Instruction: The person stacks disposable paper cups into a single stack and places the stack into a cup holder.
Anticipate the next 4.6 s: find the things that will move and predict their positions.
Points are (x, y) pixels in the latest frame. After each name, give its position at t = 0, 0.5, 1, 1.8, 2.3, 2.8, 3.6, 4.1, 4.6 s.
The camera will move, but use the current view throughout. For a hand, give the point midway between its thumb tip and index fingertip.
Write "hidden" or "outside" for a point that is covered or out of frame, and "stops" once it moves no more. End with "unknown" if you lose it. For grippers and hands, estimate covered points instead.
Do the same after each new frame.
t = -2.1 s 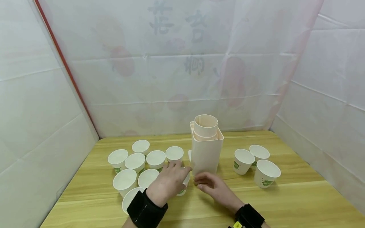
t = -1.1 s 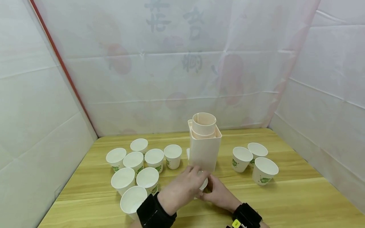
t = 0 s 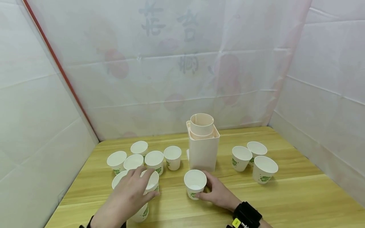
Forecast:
white paper cup with green print: (195, 184) (195, 184) (195, 185) (195, 184) (195, 185) (195, 185) (197, 189) (197, 192) (196, 195)
white paper cup with green print: (139, 211) (139, 211) (139, 208) (145, 209) (165, 198) (190, 175) (201, 169) (204, 176) (206, 180)
left hand: (158, 184) (150, 196) (144, 203) (146, 205) (164, 187) (184, 169) (199, 167) (203, 176) (207, 182)

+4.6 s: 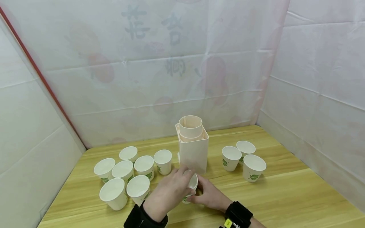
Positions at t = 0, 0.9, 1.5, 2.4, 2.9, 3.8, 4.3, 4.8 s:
white paper cup with green print: (139, 189) (139, 189) (139, 189) (141, 192) (141, 191) (160, 172) (176, 168) (184, 175)
left hand: (197, 184) (196, 186) (189, 178) (146, 184) (147, 185) (164, 164) (184, 163) (191, 172)

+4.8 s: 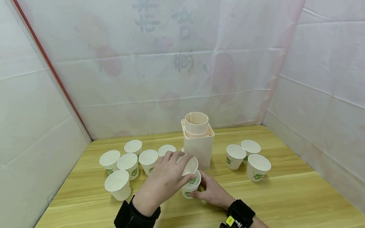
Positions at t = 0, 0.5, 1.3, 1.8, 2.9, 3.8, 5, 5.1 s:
white paper cup with green print: (189, 171) (192, 176) stops
white paper cup with green print: (148, 161) (148, 161) (148, 161) (148, 161) (150, 161) (151, 164) (174, 161) (176, 160)
left hand: (196, 168) (199, 176) (198, 180) (190, 165) (156, 162) (157, 160) (178, 155) (181, 154)

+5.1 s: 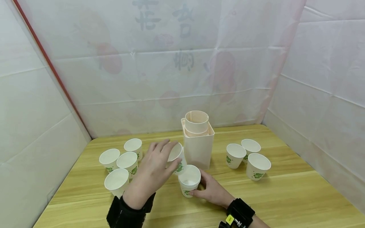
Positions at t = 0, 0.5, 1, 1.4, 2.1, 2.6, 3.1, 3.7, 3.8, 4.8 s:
white paper cup with green print: (176, 158) (190, 166) (193, 173) (193, 176) (193, 177) (190, 175) stops
left hand: (181, 153) (196, 159) (201, 171) (200, 177) (200, 177) (192, 166) (172, 148) (172, 152) (172, 152) (173, 147)

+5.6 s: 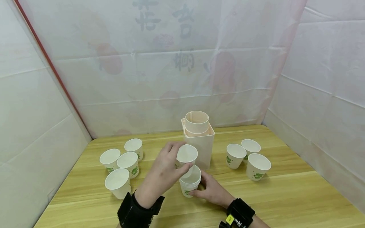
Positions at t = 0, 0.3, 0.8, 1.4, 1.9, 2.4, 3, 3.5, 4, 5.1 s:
white paper cup with green print: (186, 160) (189, 162) (192, 169) (192, 174) (193, 175) (190, 174) (191, 174) (191, 174) hidden (191, 173)
white paper cup with green print: (118, 184) (118, 184) (118, 184) (118, 184) (118, 184) (118, 184) (118, 184) (126, 185) (126, 187) (172, 153)
left hand: (191, 155) (194, 158) (197, 168) (197, 175) (196, 176) (183, 169) (130, 171) (125, 179) (126, 180) (172, 149)

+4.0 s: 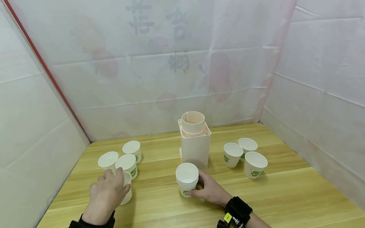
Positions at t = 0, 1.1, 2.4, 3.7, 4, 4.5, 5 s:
white paper cup with green print: (124, 188) (167, 154) (190, 166) (189, 173) stops
left hand: (125, 182) (168, 150) (193, 165) (194, 175) (184, 163) (150, 149) (133, 156)

